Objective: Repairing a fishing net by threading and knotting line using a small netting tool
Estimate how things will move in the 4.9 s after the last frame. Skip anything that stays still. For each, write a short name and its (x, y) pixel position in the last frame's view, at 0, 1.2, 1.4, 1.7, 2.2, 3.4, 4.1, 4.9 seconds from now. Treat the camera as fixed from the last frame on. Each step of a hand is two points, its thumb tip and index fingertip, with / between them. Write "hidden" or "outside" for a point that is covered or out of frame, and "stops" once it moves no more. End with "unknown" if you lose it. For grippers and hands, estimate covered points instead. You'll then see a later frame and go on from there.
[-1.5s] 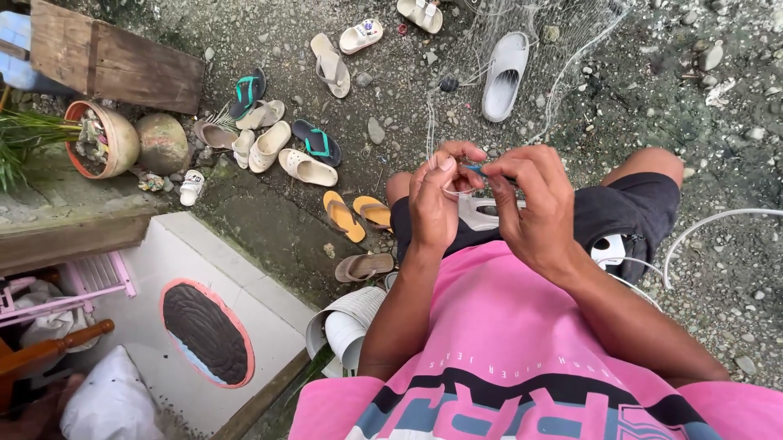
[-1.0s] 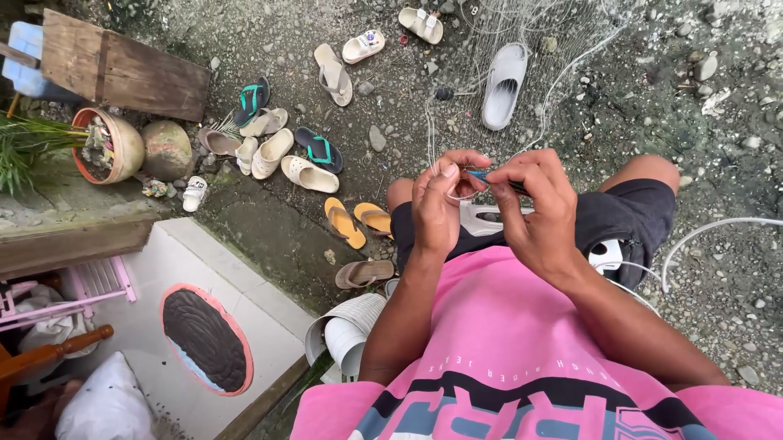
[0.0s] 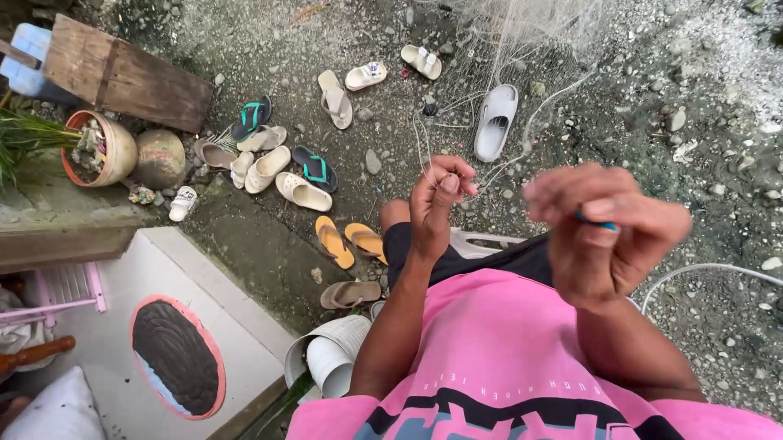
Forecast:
blue netting needle: (596, 221) (475, 184) (475, 184) (480, 187) (485, 188) (463, 293) (474, 277) (486, 241)
clear fishing net with white edge line: (508, 73) (491, 66) (492, 71) (492, 79) (489, 88) (443, 91) (436, 152) (473, 89)
left hand: (450, 182)/(466, 190) (459, 188)/(444, 202) (464, 189)/(449, 202) (462, 187)/(448, 202) (460, 190)/(445, 203) (455, 211)/(436, 212) (457, 209)/(438, 212) (412, 166)/(417, 168)
right hand: (588, 222)/(574, 205) (486, 186)/(482, 187) (486, 185)/(484, 187) (485, 187)/(483, 184) (484, 188)/(481, 183) (481, 289)/(431, 265) (478, 262)/(432, 251) (456, 234)/(441, 232)

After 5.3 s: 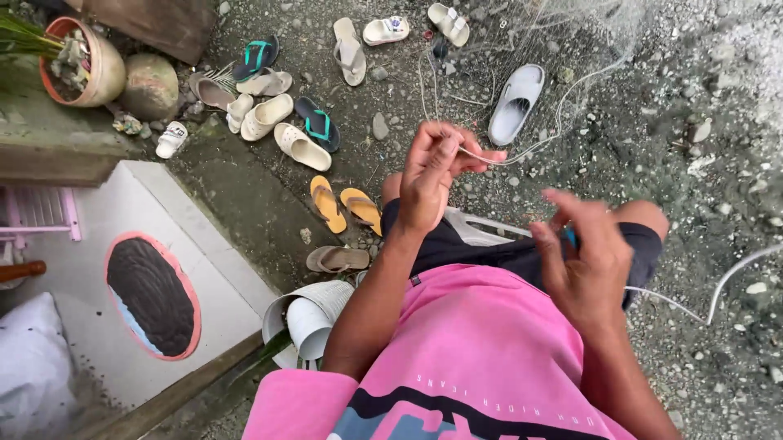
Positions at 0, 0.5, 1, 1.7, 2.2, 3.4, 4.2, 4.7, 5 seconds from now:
blue netting needle: (570, 236) (517, 170) (528, 186) (526, 210) (527, 197) (502, 184) (550, 258) (515, 222) (556, 158)
clear fishing net with white edge line: (532, 61) (573, 67) (570, 74) (526, 103) (529, 84) (536, 90) (534, 118) (533, 118) (528, 109)
left hand: (446, 140)/(456, 139) (475, 157)/(487, 161) (501, 175)/(506, 171) (465, 172)/(471, 166) (461, 162)/(467, 157) (494, 179)/(497, 170) (485, 176)/(486, 171) (488, 181)/(473, 170) (482, 183)/(468, 171)
right hand: (539, 222)/(546, 197) (526, 172)/(527, 169) (538, 183)/(542, 180) (508, 182)/(509, 183) (503, 188)/(503, 169) (506, 186)/(505, 175) (537, 237)/(534, 223) (527, 228)/(508, 209) (549, 151)/(520, 154)

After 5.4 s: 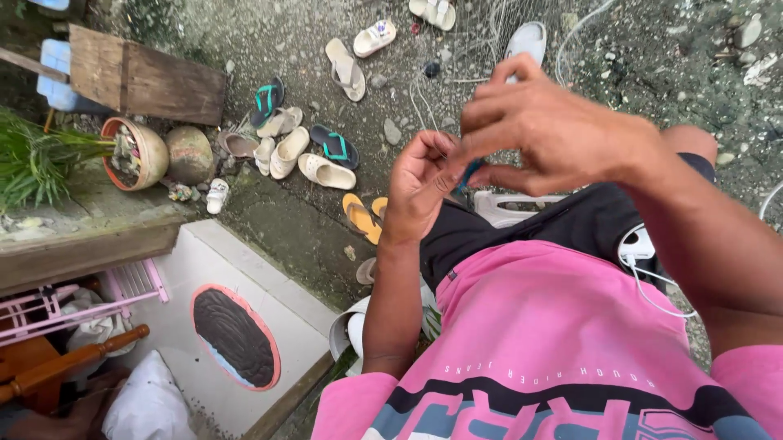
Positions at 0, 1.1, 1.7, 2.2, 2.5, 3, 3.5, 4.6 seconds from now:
blue netting needle: (470, 171) (526, 191) (585, 205) (582, 222) (567, 219) (532, 231) (484, 248) (575, 209)
clear fishing net with white edge line: (483, 55) (481, 86) (512, 87) (510, 84) (509, 82) (509, 66) (514, 17) (477, 56)
left hand: (459, 165)/(450, 154) (423, 147)/(432, 155) (466, 165)/(456, 161) (468, 166)/(458, 162) (464, 160)/(459, 153) (473, 163)/(460, 143) (466, 185)/(437, 135) (463, 181)/(437, 150)
right hand: (471, 175)/(454, 172) (525, 184)/(516, 179) (552, 207)/(541, 200) (548, 217)/(534, 209) (533, 211)/(524, 206) (508, 243)/(498, 216) (475, 271)/(464, 221) (534, 219)/(525, 211)

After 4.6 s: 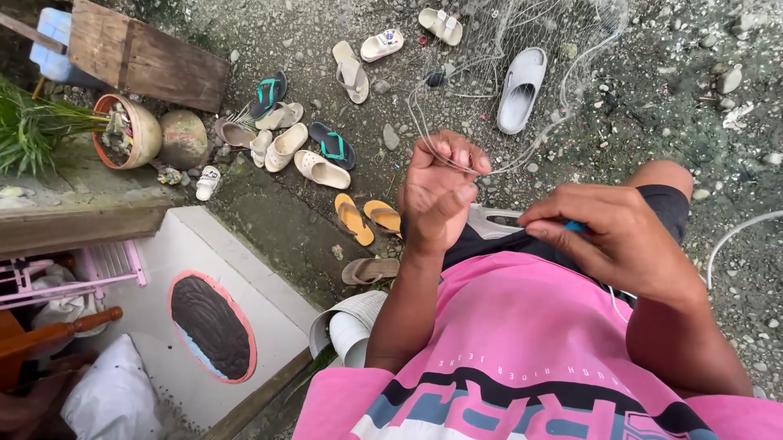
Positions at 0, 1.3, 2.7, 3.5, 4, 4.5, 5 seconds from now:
blue netting needle: (573, 226) (494, 165) (505, 239) (507, 226) (504, 190) (516, 164) (618, 133)
clear fishing net with white edge line: (495, 73) (501, 70) (494, 100) (503, 112) (515, 95) (514, 65) (498, 69)
left hand: (470, 190)/(447, 158) (459, 170)/(456, 159) (461, 178)/(441, 175) (473, 177)/(461, 171) (500, 176)/(482, 174) (504, 173)/(482, 172) (471, 171)/(453, 167)
right hand: (534, 232)/(525, 225) (501, 150)/(501, 150) (486, 242)/(469, 219) (506, 214)/(514, 193) (499, 189)/(529, 194) (528, 169)/(537, 159) (634, 140)/(613, 118)

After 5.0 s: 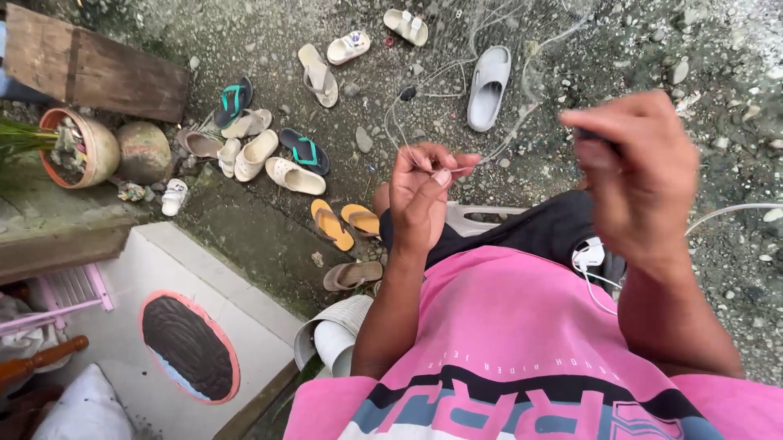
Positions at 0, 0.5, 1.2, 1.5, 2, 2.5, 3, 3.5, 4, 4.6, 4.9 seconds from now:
blue netting needle: (585, 133) (474, 180) (474, 190) (474, 194) (502, 198) (533, 202) (502, 246) (499, 261) (510, 235) (479, 192) (480, 195)
clear fishing net with white edge line: (465, 73) (488, 94) (465, 105) (483, 104) (476, 106) (473, 135) (474, 151) (478, 159) (473, 143) (477, 136) (480, 136)
left hand: (446, 175)/(428, 172) (454, 197)/(439, 182) (420, 218)/(414, 188) (456, 218)/(427, 191) (461, 204)/(439, 192) (469, 211)/(446, 197) (468, 212)/(450, 198) (456, 218)/(438, 205) (426, 187)/(419, 195) (433, 188)/(430, 194) (434, 191)/(433, 196)
right hand: (600, 140)/(579, 119) (481, 175)/(487, 172) (491, 264)/(487, 269) (468, 191)/(470, 189) (480, 239)/(471, 224) (506, 220)/(525, 185) (486, 244)/(481, 230) (480, 251)/(463, 245) (502, 243)/(486, 180) (476, 190)/(477, 186) (479, 194)/(478, 189)

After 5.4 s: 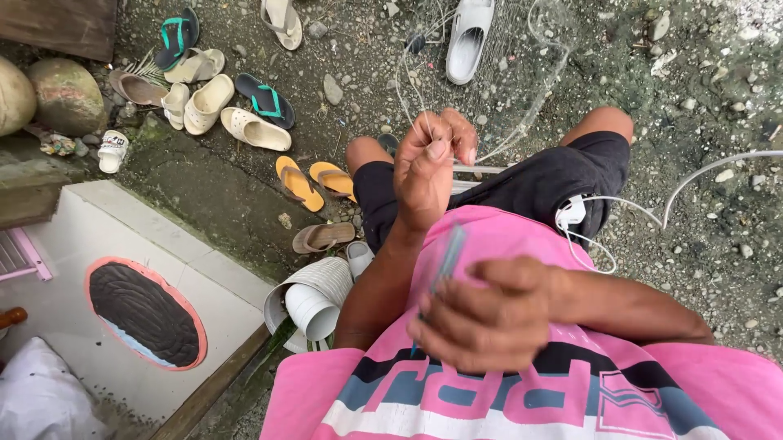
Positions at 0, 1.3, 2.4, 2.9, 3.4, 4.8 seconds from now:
blue netting needle: (440, 281) (507, 153) (536, 145) (388, 140) hidden (391, 184)
clear fishing net with white edge line: (489, 79) (510, 71) (478, 95) hidden hidden (449, 102)
left hand: (442, 146)/(444, 155) (467, 145)/(470, 155) (447, 137)/(411, 98) (414, 126)/(431, 128) unknown
right hand: (449, 291)/(422, 293) (512, 145)/(529, 124) (515, 151)/(494, 126) (509, 161)/(543, 126) (473, 216)/(478, 204) (451, 154)/(463, 146)

